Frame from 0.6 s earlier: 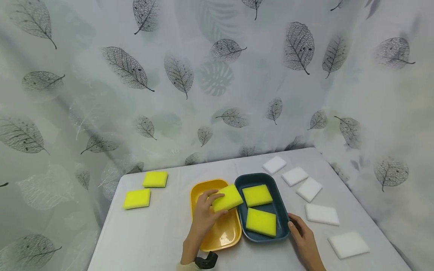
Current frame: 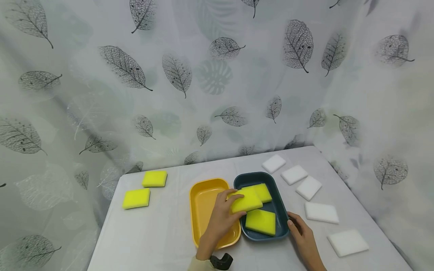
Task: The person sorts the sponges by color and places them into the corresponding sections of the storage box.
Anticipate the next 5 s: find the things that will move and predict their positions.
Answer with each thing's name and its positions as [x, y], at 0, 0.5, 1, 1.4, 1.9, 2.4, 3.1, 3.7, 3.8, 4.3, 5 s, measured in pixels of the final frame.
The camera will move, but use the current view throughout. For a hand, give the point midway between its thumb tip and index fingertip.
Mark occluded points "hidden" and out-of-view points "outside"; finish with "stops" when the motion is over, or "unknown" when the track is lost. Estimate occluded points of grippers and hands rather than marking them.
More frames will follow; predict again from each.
yellow sponge: [246, 200] [255, 199] [260, 200] [261, 199] [261, 192] [258, 185] [262, 190] [256, 184] [255, 184] [255, 189] [253, 189]
yellow sponge: [261, 193] [261, 193] [261, 193] [261, 193] [261, 193] [261, 193] [263, 205] stops
left hand: [247, 205] [256, 204] [260, 203] [260, 202] [260, 194] [258, 186] [259, 191] [253, 185] [253, 186] [253, 195] [245, 189]

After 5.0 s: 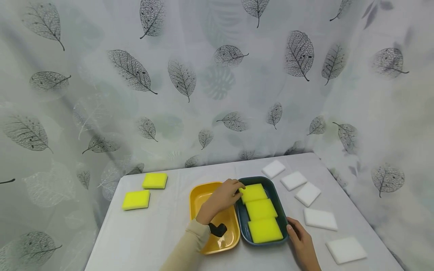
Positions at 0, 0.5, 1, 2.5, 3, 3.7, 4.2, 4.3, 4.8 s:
left hand: [246, 192] [222, 182] [193, 175] [169, 183] [166, 184] [161, 185] stops

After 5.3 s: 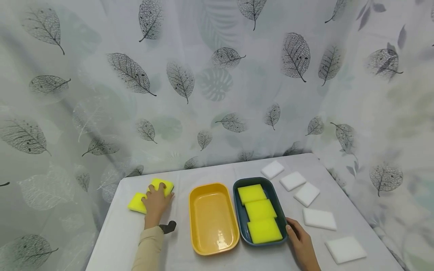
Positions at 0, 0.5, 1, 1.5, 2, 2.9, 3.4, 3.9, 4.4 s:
yellow sponge: [161, 187] [164, 190] [165, 189] [165, 186] [165, 185] [177, 185] [194, 189] [215, 198] [231, 207]
left hand: [170, 191] [173, 190] [171, 191] [171, 189] [169, 186] [182, 189] [199, 195] [220, 205] [235, 216]

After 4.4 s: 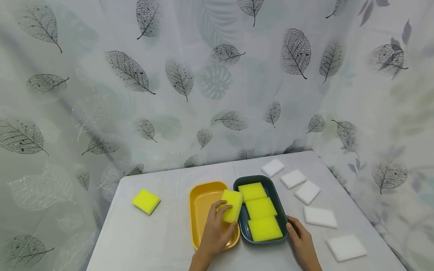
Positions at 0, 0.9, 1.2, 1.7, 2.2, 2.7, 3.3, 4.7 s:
yellow sponge: [231, 206] [249, 215] [253, 213] [260, 212] stops
left hand: [236, 215] [254, 223] [258, 222] [263, 219] [266, 215] [268, 216] [268, 217] [241, 202]

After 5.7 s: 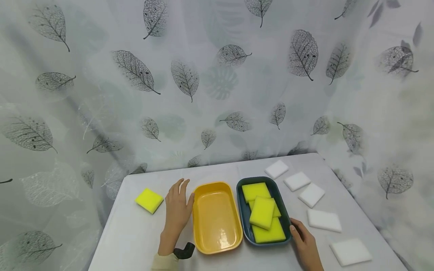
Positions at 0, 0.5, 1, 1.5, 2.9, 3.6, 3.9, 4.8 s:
yellow sponge: [149, 200] [149, 200] [149, 200] [147, 199] [153, 197] [164, 187] [171, 184] [209, 181]
left hand: [193, 188] [174, 184] [165, 184] [159, 190] [159, 194] [169, 184] [176, 183] [213, 182]

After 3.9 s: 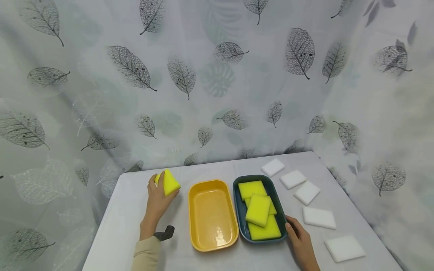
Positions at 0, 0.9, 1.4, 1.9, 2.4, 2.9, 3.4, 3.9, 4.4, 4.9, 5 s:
yellow sponge: [167, 182] [205, 179] [224, 182] [241, 189] [247, 189] [252, 188] [253, 189] [252, 188] stops
left hand: [172, 181] [210, 180] [229, 183] [242, 188] [247, 191] [249, 190] [248, 190] [247, 187] [229, 186] [203, 194] [200, 197]

